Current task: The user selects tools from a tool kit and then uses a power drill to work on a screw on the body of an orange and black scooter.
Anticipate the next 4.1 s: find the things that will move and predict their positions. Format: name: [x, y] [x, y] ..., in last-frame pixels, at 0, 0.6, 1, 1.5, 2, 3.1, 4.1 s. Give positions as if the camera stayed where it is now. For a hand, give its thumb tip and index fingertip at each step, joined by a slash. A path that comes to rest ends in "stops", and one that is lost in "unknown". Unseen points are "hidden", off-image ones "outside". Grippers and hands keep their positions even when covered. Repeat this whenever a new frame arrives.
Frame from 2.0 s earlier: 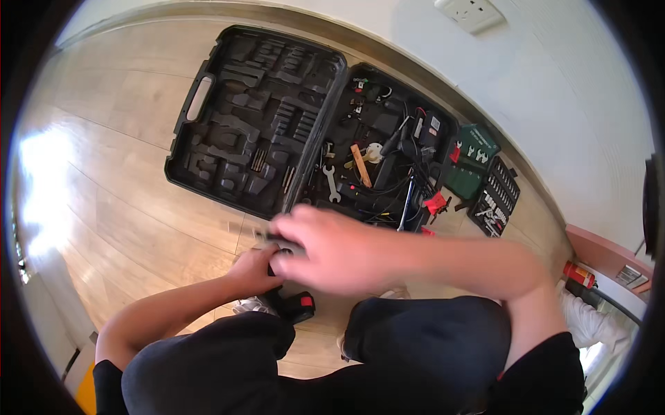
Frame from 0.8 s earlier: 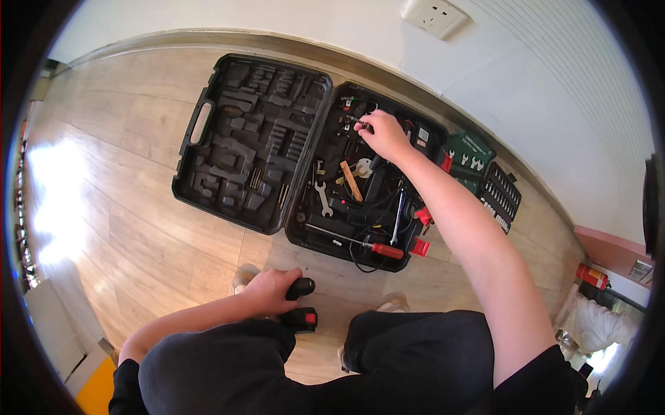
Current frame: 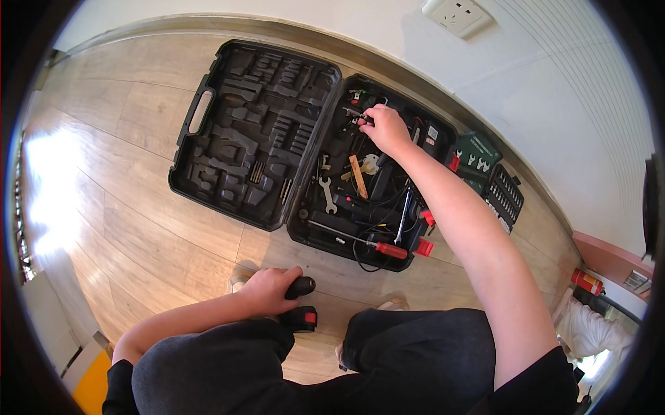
small black-handled screwdriver: [363, 117] [327, 156] [334, 157] [363, 182] [384, 192] [333, 175] [316, 177]
long silver driver bit: hidden hidden hidden hidden hidden [310, 196] [295, 193]
flat wooden stick: [359, 176] [359, 176] [359, 176] [363, 181] [373, 182] [335, 191] [335, 191]
right hand: [362, 128]/[364, 121] [322, 170]/[328, 153] [334, 163]/[338, 152] [368, 185]/[363, 174] [386, 191]/[390, 184] [317, 191]/[308, 192] [302, 191]/[289, 192]

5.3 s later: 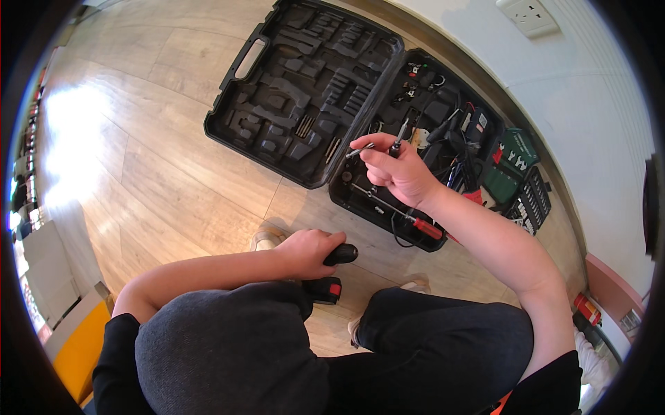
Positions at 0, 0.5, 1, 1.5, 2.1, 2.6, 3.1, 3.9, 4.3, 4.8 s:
black and red cordless drill: [330, 268] [329, 267] [328, 265] [326, 265] [318, 270] [316, 270] [325, 267] [318, 269] stops
small black-handled screwdriver: [397, 145] [377, 175] [423, 109] [422, 109] [308, 104] [314, 113] [402, 120] [300, 129] [310, 115] [314, 126]
long silver driver bit: [359, 150] [347, 175] [396, 117] [389, 118] [308, 126] hidden hidden hidden [313, 122] [319, 164]
left hand: [332, 267]/[335, 246] [330, 267]/[333, 246] [330, 266]/[332, 246] [328, 264]/[329, 246] [316, 271]/[319, 251] [316, 272]/[320, 251] [325, 268]/[329, 248] [320, 270]/[324, 248] stops
right hand: [365, 158]/[355, 148] [345, 185]/[337, 176] [398, 115]/[397, 113] [399, 113]/[395, 112] [314, 120]/[311, 118] [322, 115]/[315, 112] [392, 136]/[391, 135] [314, 124]/[317, 124] [322, 114]/[322, 115] [334, 148]/[335, 147]

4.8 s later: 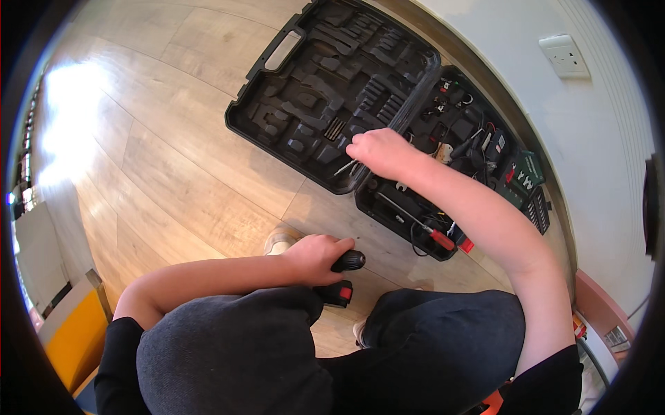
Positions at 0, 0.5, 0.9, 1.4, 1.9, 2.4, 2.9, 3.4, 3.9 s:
small black-handled screwdriver: [344, 129] [348, 141] [344, 117] [346, 116] [343, 116] [346, 116] [351, 113] [354, 114] [347, 121]
right hand: [361, 154]/[362, 153] [347, 144]/[351, 134] [347, 125]/[346, 120] [334, 130]/[340, 126] [332, 131]/[338, 127] [343, 129]/[342, 121] [354, 125]/[349, 116] [346, 130]/[345, 121] [341, 136]/[338, 128]

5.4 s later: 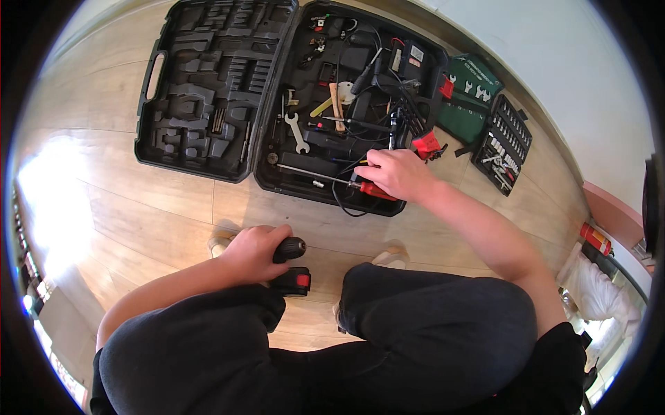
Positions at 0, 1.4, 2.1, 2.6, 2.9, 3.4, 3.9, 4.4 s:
small metal bit: hidden hidden [332, 190] [394, 135] hidden hidden hidden hidden
right hand: [374, 174]/[369, 173] [382, 171]/[382, 169] [335, 181]/[327, 188] [396, 132]/[397, 134] [379, 174]/[382, 172] [375, 170]/[384, 174] [375, 169]/[386, 171] [381, 172]/[389, 169]

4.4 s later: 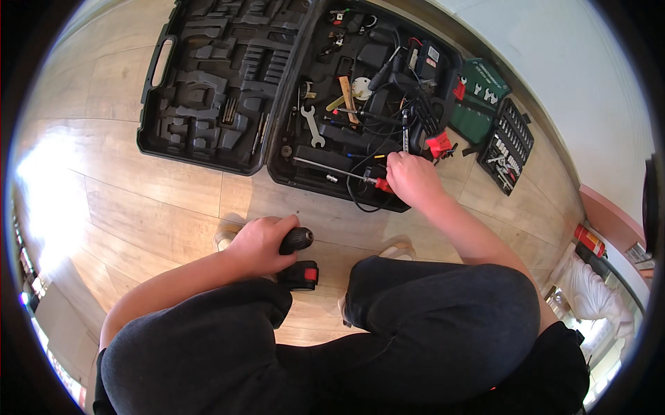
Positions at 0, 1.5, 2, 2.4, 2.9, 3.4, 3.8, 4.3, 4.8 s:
dark metal driver bit: hidden hidden hidden hidden hidden [363, 107] [369, 101] [422, 79] hidden
left hand: [292, 253]/[292, 231] [282, 265]/[282, 245] [290, 263]/[292, 241] [295, 261]/[297, 241] stops
right hand: [390, 168]/[397, 166] [249, 123]/[255, 132] [366, 115]/[372, 109] [386, 110]/[392, 106] [391, 102]/[389, 102] [375, 100]/[358, 96] [379, 94]/[365, 90] [421, 66]/[418, 74] [396, 104]/[397, 105]

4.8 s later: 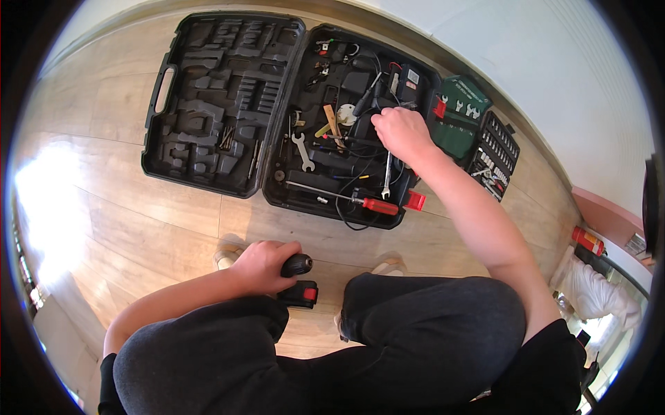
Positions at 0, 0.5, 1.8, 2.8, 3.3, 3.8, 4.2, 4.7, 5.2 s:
black and red cordless drill: [294, 277] [291, 274] [291, 275] [292, 276] [292, 274] [276, 281] [240, 288] outside hidden
hex socket driver bit: hidden hidden [335, 138] [317, 179] [344, 142] [233, 143] [270, 282] outside hidden
left hand: [293, 275]/[294, 258] [292, 275]/[292, 254] [292, 275]/[293, 256] [293, 276]/[292, 256] [292, 274]/[293, 256] [278, 278]/[276, 260] [230, 271]/[218, 264] [116, 409]/[101, 403] unknown
right hand: [382, 126]/[382, 126] [384, 123]/[385, 123] [338, 125]/[336, 135] [321, 172]/[313, 171] [349, 145]/[341, 147] [242, 134]/[247, 133] [260, 180]/[264, 178] outside unknown

